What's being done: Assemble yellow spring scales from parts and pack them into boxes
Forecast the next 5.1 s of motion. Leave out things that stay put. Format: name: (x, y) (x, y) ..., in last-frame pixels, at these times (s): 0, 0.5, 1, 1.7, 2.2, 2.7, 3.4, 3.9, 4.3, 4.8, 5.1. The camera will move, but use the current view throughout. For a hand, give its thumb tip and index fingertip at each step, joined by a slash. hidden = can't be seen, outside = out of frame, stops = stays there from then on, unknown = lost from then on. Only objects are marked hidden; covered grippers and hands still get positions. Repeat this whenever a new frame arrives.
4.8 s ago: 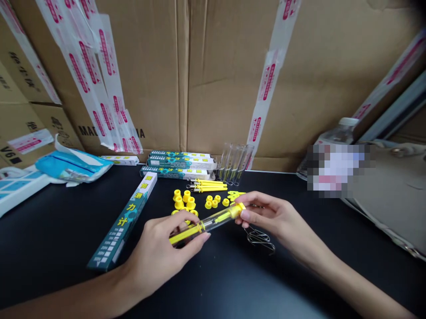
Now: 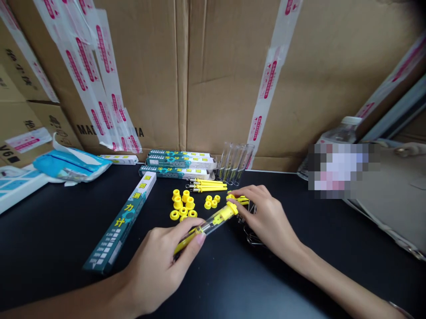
yellow spring scale with clear tube: (199, 232) (200, 234) (199, 234) (199, 233) (203, 241) (204, 244) (205, 248) (203, 245) (203, 241) (206, 252) (203, 240)
small yellow cap nut: (230, 198) (239, 205) (238, 208) (238, 207) (244, 219) (252, 224) (252, 229) (250, 228) (249, 225) (255, 237) (250, 222)
left hand: (201, 235)/(208, 231) (203, 240)/(210, 237) (202, 239)/(209, 237) (202, 237)/(209, 235) (204, 246)/(213, 240) (203, 250)/(214, 239) (204, 255)/(216, 245) (202, 251)/(213, 243) (202, 246)/(212, 237) (204, 258)/(215, 246) (201, 246)/(211, 238)
right hand: (232, 201)/(229, 197) (239, 208)/(232, 199) (238, 210)/(231, 204) (245, 206)/(234, 201) (241, 209)/(247, 227) (255, 214)/(264, 245) (247, 221)/(263, 245) (248, 222)/(252, 237) (252, 227)/(245, 232) (252, 225)/(263, 249) (256, 225)/(246, 224)

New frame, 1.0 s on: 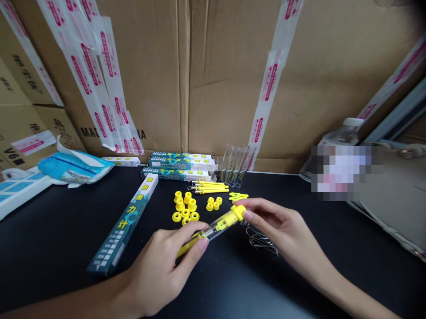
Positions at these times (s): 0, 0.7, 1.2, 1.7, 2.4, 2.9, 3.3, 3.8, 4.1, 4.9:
yellow spring scale with clear tube: (202, 236) (202, 235) (206, 243) (207, 246) (208, 250) (206, 247) (206, 243) (209, 254) (206, 243) (207, 250)
small yellow cap nut: (241, 210) (240, 209) (247, 221) (255, 226) (255, 232) (253, 231) (252, 227) (258, 239) (253, 224) (257, 235)
left hand: (205, 241)/(212, 239) (205, 239)/(212, 237) (207, 248)/(216, 242) (206, 252)/(217, 241) (207, 257)/(219, 247) (205, 253)/(216, 245) (206, 248)/(215, 239) (208, 260)/(218, 248) (204, 248)/(214, 240) (208, 258)/(219, 246)
right hand: (241, 212)/(234, 206) (248, 208)/(237, 203) (244, 211)/(250, 229) (259, 216)/(267, 247) (250, 223)/(267, 247) (251, 224)/(255, 240) (255, 229)/(248, 235) (255, 227)/(267, 251) (259, 228)/(249, 226) (258, 228)/(261, 249)

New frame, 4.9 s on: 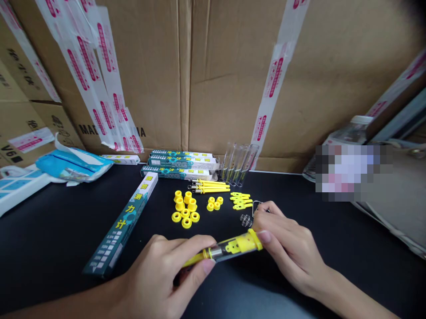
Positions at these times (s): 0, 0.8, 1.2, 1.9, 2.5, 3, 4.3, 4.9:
yellow spring scale with clear tube: (207, 253) (205, 240) (206, 246) (208, 247) (205, 239) (204, 241) (204, 242) (205, 245)
small yellow cap nut: (259, 238) (251, 218) (252, 216) (258, 226) (251, 217) stops
left hand: (208, 261)/(219, 249) (198, 249)/(213, 234) (194, 266)/(217, 238) (202, 251)/(214, 231) (201, 242)/(211, 230) (198, 242)/(210, 230) (198, 245)/(213, 233) (195, 250)/(214, 235)
right hand: (261, 231)/(263, 252) (253, 221)/(236, 214) (253, 216)/(241, 212) (254, 218)/(256, 231) (245, 222)/(242, 211) (242, 223)/(236, 202) (243, 222)/(233, 209) (243, 224)/(234, 213)

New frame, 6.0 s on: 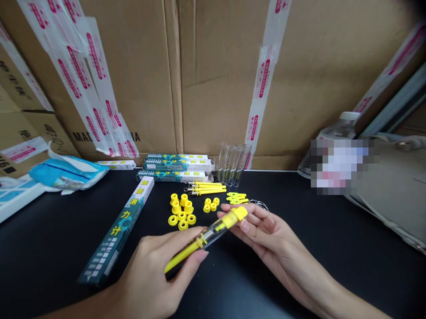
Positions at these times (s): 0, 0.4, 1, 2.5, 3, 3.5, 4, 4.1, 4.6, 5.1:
left hand: (200, 250)/(211, 235) (201, 250)/(211, 239) (199, 251)/(211, 240) (192, 248)/(207, 216) (200, 249)/(211, 229) (197, 247)/(207, 236) (198, 244)/(208, 233) (199, 244)/(208, 233) (199, 245)/(208, 235) (199, 246)/(208, 237)
right hand: (237, 218)/(230, 208) (241, 216)/(234, 201) (239, 217)/(234, 211) (234, 218)/(229, 205) (233, 220)/(228, 206) (235, 218)/(232, 209) (235, 220)/(235, 210) (235, 219)/(232, 207) (234, 219)/(233, 216) (235, 219)/(233, 209)

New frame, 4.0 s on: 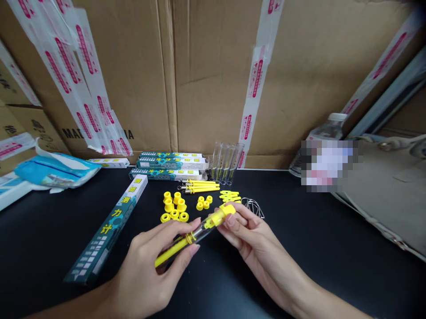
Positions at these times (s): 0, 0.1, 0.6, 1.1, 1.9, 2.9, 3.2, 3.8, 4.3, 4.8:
left hand: (189, 241)/(199, 231) (190, 241)/(199, 230) (190, 242)/(199, 232) (190, 243)/(199, 234) (190, 245)/(199, 234) (192, 246)/(200, 233) (192, 243)/(201, 222) (194, 242)/(198, 252) (192, 238)/(202, 232) (196, 241)/(200, 247)
right hand: (225, 217)/(226, 208) (225, 216)/(223, 204) (224, 216)/(224, 213) (225, 216)/(224, 206) (224, 217)/(228, 218) (223, 216)/(226, 215) (228, 211)/(225, 195) (229, 216)/(224, 195) (228, 215)/(224, 199) (218, 223)/(217, 193)

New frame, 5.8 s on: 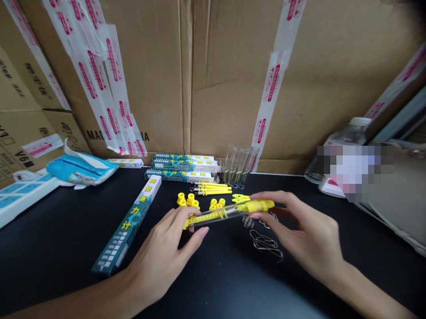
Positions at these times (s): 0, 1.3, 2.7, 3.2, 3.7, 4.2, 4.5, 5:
yellow spring scale with clear tube: (225, 213) (231, 210) (194, 248) (176, 242) (168, 251) (166, 249) (171, 249) (173, 245)
small yellow cap nut: (269, 205) (276, 198) (240, 238) (221, 223) (215, 237) (211, 234) (216, 236) (217, 235)
bent metal wire handle: hidden hidden hidden hidden (266, 210) (273, 212) (271, 229) (230, 235)
left hand: (200, 226)/(201, 217) (191, 217)/(197, 216) (211, 248)/(219, 229) (182, 240)/(218, 220) (209, 244)/(211, 227) (212, 241)/(210, 230) (217, 245)/(212, 232) (216, 246)/(208, 230)
right hand: (252, 212)/(254, 201) (268, 204)/(268, 196) (225, 259)/(228, 236) (264, 197)/(260, 193) (267, 207)/(264, 208) (275, 197)/(279, 207) (262, 217)/(249, 217) (231, 228)/(230, 240)

